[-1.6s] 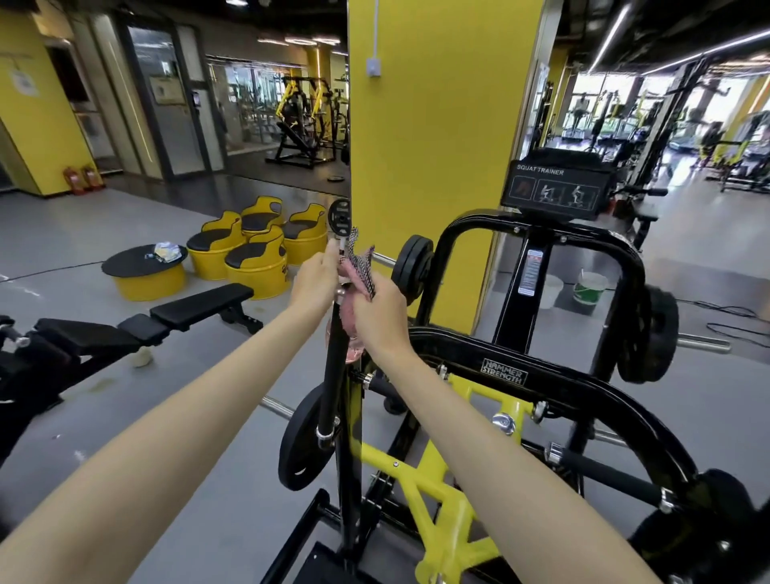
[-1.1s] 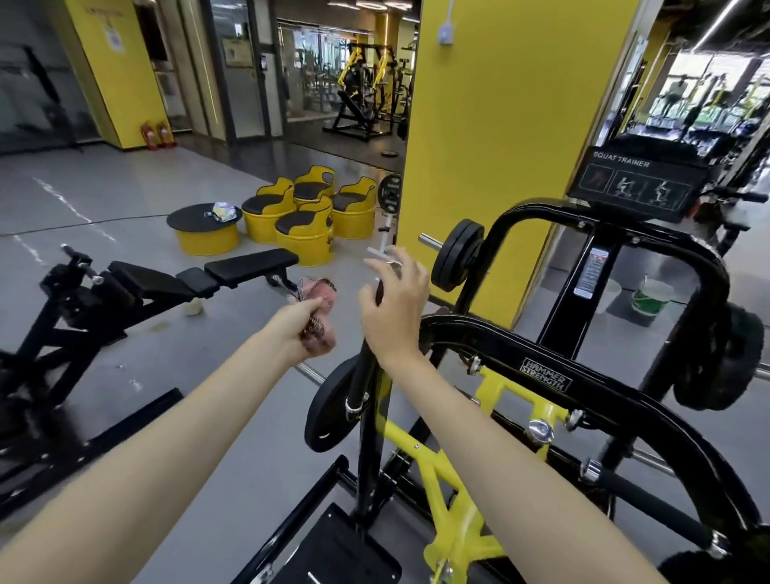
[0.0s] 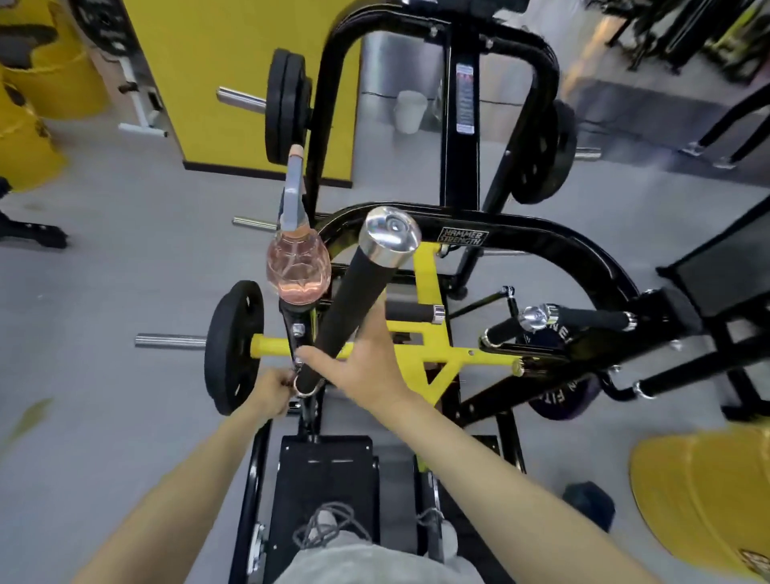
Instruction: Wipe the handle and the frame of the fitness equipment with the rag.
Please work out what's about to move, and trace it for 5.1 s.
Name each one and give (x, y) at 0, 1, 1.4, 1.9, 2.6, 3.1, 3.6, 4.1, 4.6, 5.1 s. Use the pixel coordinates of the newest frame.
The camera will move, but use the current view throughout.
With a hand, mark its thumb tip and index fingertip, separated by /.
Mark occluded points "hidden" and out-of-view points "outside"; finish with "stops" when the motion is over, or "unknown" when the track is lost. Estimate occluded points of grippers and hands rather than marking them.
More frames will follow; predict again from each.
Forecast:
pink and gray rag: hidden (301, 368) (293, 378) (307, 412) (302, 404) (293, 384) (308, 387) (326, 390) (379, 381) hidden
left hand: (290, 385)/(302, 386) (288, 377)/(298, 344) (312, 383)/(307, 387) (296, 413)/(307, 397) (303, 415)/(311, 392) (288, 379)/(309, 370) (299, 397)/(313, 381) (308, 396)/(321, 379) (345, 405)/(357, 386) (313, 375)/(303, 363)
right hand: (297, 345)/(340, 283) (302, 380)/(308, 372) (303, 379)/(308, 376) (301, 375)/(308, 370) (304, 376)/(310, 372) (305, 376)/(310, 367) (303, 377)/(308, 370) (366, 412)/(363, 403) (383, 415)/(383, 416) (375, 422)/(372, 426)

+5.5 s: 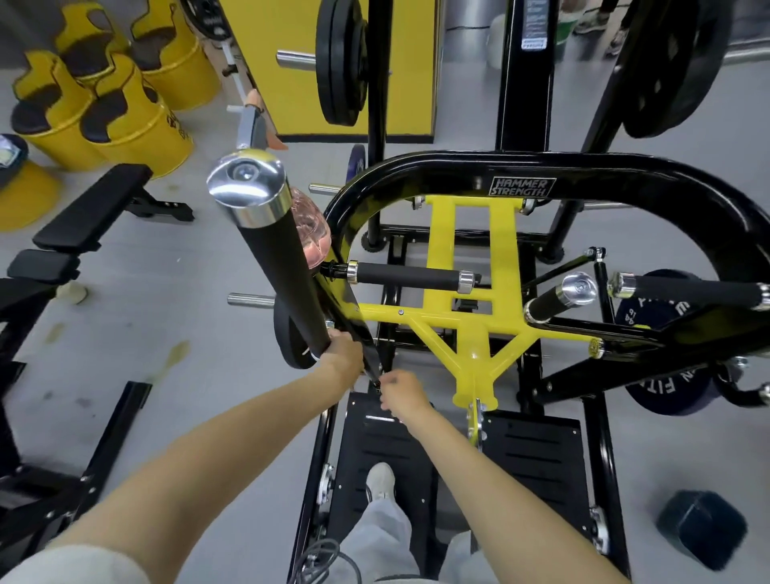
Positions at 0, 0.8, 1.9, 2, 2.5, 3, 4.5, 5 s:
pink and gray rag: hidden (381, 373) (409, 315) (411, 321) (400, 382) (465, 410) hidden (418, 334)
pink spray bottle: (308, 226) (308, 226) (268, 236) (251, 256) (270, 446) (435, 404) (393, 383) (350, 203)
left hand: (348, 363)/(349, 349) (373, 375)/(377, 361) (258, 181)/(258, 188) (218, 200)/(215, 209) (259, 408)/(257, 416) (441, 362)/(440, 364) (398, 331)/(404, 322) (375, 172)/(345, 150)
right hand: (386, 383)/(374, 385) (356, 365)/(361, 372) (402, 310)/(406, 292) (401, 315)/(405, 297) (384, 375)/(389, 368) (440, 373)/(437, 391) unknown

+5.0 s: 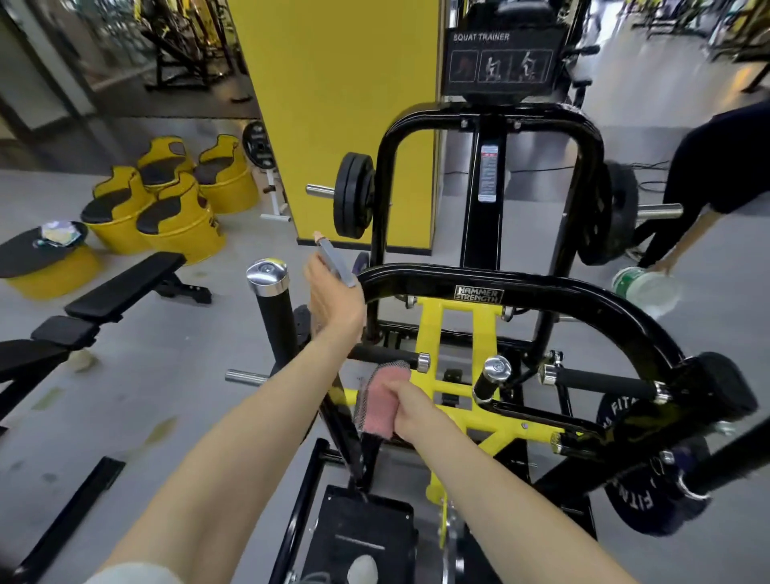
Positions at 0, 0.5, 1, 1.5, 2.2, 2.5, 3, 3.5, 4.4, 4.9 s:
pink and gray rag: (380, 401) (372, 394) (386, 402) (392, 408) (394, 412) (397, 407) (398, 387) (427, 347) (368, 327) (392, 340)
pink spray bottle: (333, 293) (300, 286) (297, 285) (297, 287) (297, 293) stops
left hand: (352, 274)/(333, 259) (307, 254)/(278, 249) (323, 277)/(274, 286) (321, 289)/(269, 297) (320, 303)/(278, 314) (344, 328)/(288, 331) (400, 371)/(403, 375) (424, 347)/(418, 339) (349, 342)/(356, 321) (375, 347)/(383, 327)
right hand: (379, 387)/(373, 386) (370, 383)/(364, 378) (386, 392)/(381, 388) (391, 398)/(387, 396) (393, 401)/(387, 402) (396, 397)/(394, 396) (399, 391)/(402, 367) (427, 384)/(422, 362) (433, 360)/(426, 357) (438, 359)/(430, 356)

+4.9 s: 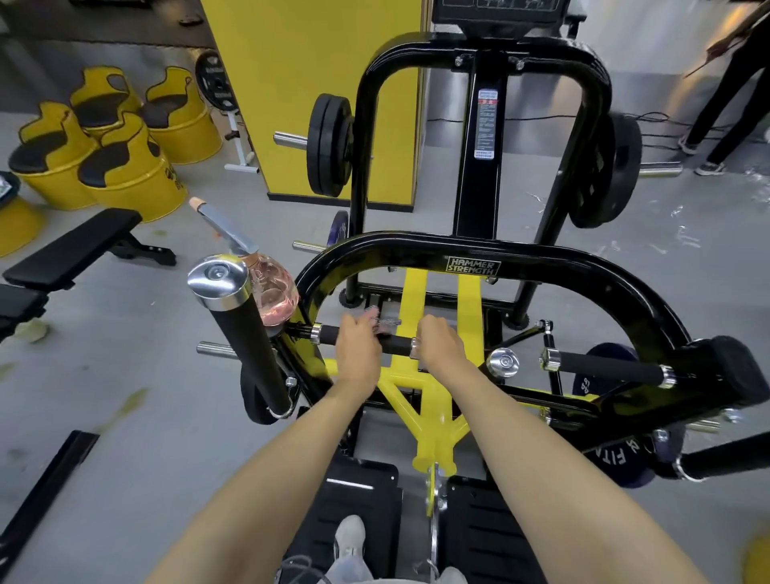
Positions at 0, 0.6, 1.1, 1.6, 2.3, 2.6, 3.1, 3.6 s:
pink and gray rag: (381, 324) (412, 328) (367, 324) (384, 327) (411, 331) (353, 330) (345, 338) (408, 359)
left hand: (363, 333)/(372, 309) (410, 327)/(411, 332) (353, 335)/(354, 314) (361, 317)/(359, 309) (390, 343)/(406, 336) (327, 372)/(332, 341) (348, 369)/(338, 346) (419, 382)/(411, 371)

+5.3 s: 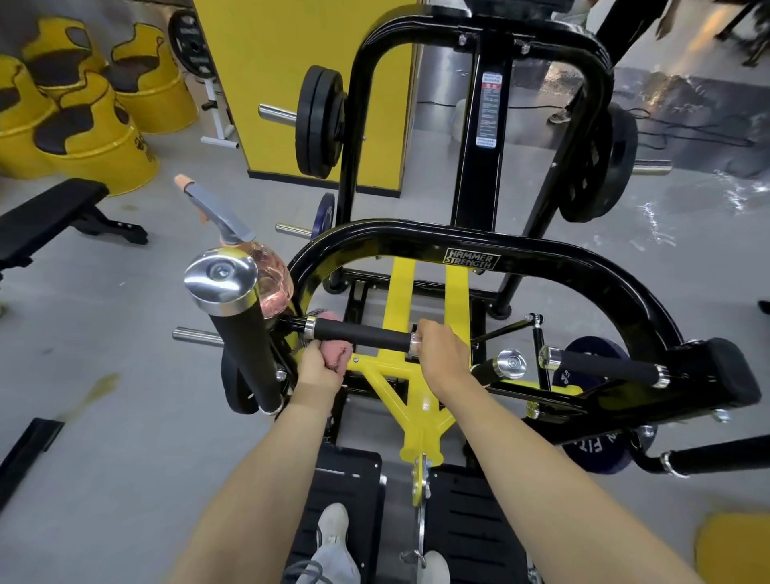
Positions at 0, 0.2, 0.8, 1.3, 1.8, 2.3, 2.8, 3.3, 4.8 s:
pink and gray rag: (333, 348) (328, 352) (417, 371) (324, 353) (394, 315) (445, 343) (407, 328) (391, 333) (345, 318)
left hand: (327, 340)/(333, 333) (321, 340)/(324, 330) (416, 368)/(415, 367) (315, 343)/(317, 346) (402, 313)/(395, 315) (440, 339)/(424, 339) (424, 366)/(417, 363) (381, 377)/(391, 374) (339, 315)/(347, 314)
right hand: (434, 346)/(422, 344) (433, 345)/(421, 344) (425, 345)/(415, 343) (429, 346)/(421, 345) (439, 366)/(427, 329) (446, 362)/(443, 342) (439, 390)/(426, 379) (417, 385)/(408, 385) (424, 354)/(416, 329)

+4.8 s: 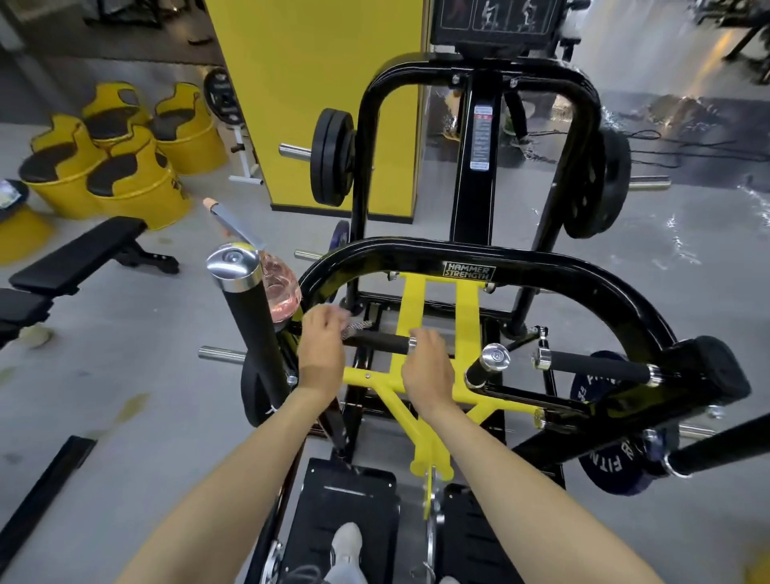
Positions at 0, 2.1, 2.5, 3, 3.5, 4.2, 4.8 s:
pink and gray rag: (348, 321) (323, 348) (323, 345) (335, 351) (341, 364) (349, 384) (197, 318)
pink spray bottle: (277, 284) (277, 284) (277, 284) (277, 284) (277, 284) (277, 284) (249, 279)
left hand: (342, 319)/(350, 318) (316, 349)/(323, 338) (319, 343)/(312, 344) (320, 347)/(317, 346) (328, 317)/(331, 311) (334, 388)/(337, 384) (191, 325)/(199, 320)
right hand: (420, 353)/(412, 331) (392, 357)/(375, 329) (398, 358)/(378, 328) (395, 358)/(374, 327) (392, 359)/(375, 328) (367, 342)/(369, 351) (236, 287)/(273, 234)

